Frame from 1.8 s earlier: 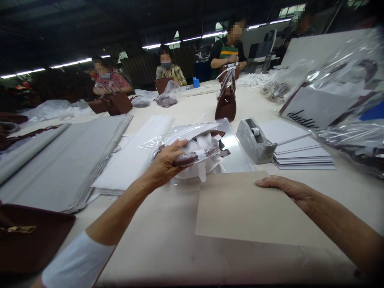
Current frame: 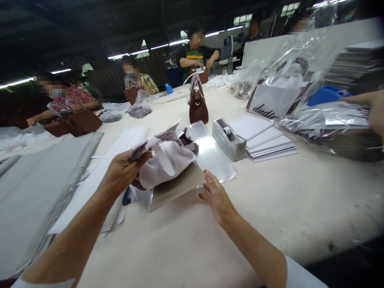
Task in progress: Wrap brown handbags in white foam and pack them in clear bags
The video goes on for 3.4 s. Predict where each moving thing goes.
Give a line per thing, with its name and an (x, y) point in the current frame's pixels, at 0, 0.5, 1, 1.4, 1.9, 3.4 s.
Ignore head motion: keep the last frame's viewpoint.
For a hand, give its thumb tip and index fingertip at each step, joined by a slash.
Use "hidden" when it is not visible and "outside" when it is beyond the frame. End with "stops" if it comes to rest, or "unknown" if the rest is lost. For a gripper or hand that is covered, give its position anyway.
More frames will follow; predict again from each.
foam-wrapped brown handbag in clear bag: (168, 164) (164, 163) (130, 135) (131, 174) (189, 242) (188, 192)
cardboard insert sheet: (177, 186) (176, 181) (123, 191) (100, 248) (166, 283) (139, 171)
left hand: (153, 156)/(150, 160) (151, 158)/(151, 153) (79, 87)/(94, 110) unknown
right hand: (210, 172)/(206, 169) (191, 165)/(182, 174) (168, 96)/(178, 125) (101, 61)/(163, 96) (182, 169)/(208, 179) unknown

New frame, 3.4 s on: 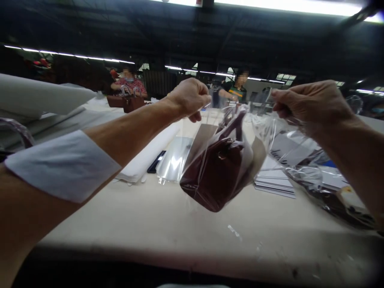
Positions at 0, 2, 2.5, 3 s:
foam-wrapped brown handbag in clear bag: (221, 164) hidden (210, 199) (218, 190)
cardboard insert sheet: (201, 144) hidden (191, 175) (195, 171)

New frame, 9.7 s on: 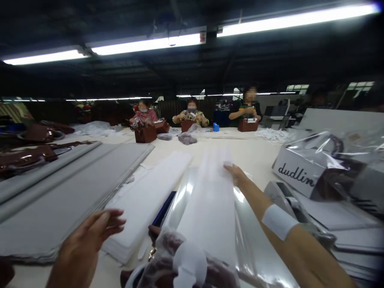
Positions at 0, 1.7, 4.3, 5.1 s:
brown leather handbag: (180, 272) outside (199, 281) outside
white foam sheet: (210, 204) hidden (189, 210) (219, 213)
left hand: (115, 212)/(122, 210) outside/(166, 263) outside outside
right hand: (224, 164)/(222, 163) (202, 287)/(190, 285) unknown

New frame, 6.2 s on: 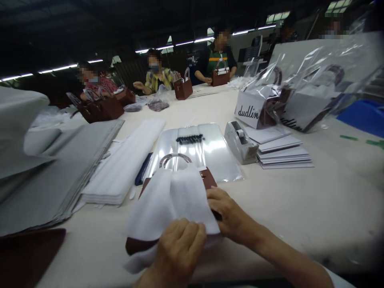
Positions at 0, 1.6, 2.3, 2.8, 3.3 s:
brown leather handbag: (174, 210) hidden hidden (169, 216) (168, 217)
white foam sheet: (171, 204) hidden hidden (167, 210) (165, 210)
strip of clear tape: hidden (260, 140) (251, 145) (249, 162) (203, 230)
right hand: (204, 219)/(205, 220) (263, 146)/(261, 144) (255, 144)/(255, 148) (250, 160)/(251, 164) (202, 227)/(212, 241)

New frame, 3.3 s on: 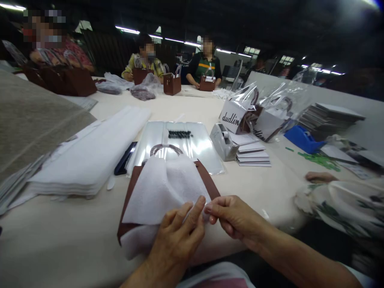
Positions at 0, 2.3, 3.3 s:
brown leather handbag: (168, 200) (177, 188) (170, 199)
white foam sheet: (165, 194) (175, 187) (167, 197)
left hand: (200, 230)/(205, 221) (179, 245)/(182, 240) (134, 218)/(135, 218)
right hand: (205, 204)/(211, 217) (206, 219)/(195, 205) (144, 233)/(123, 228)

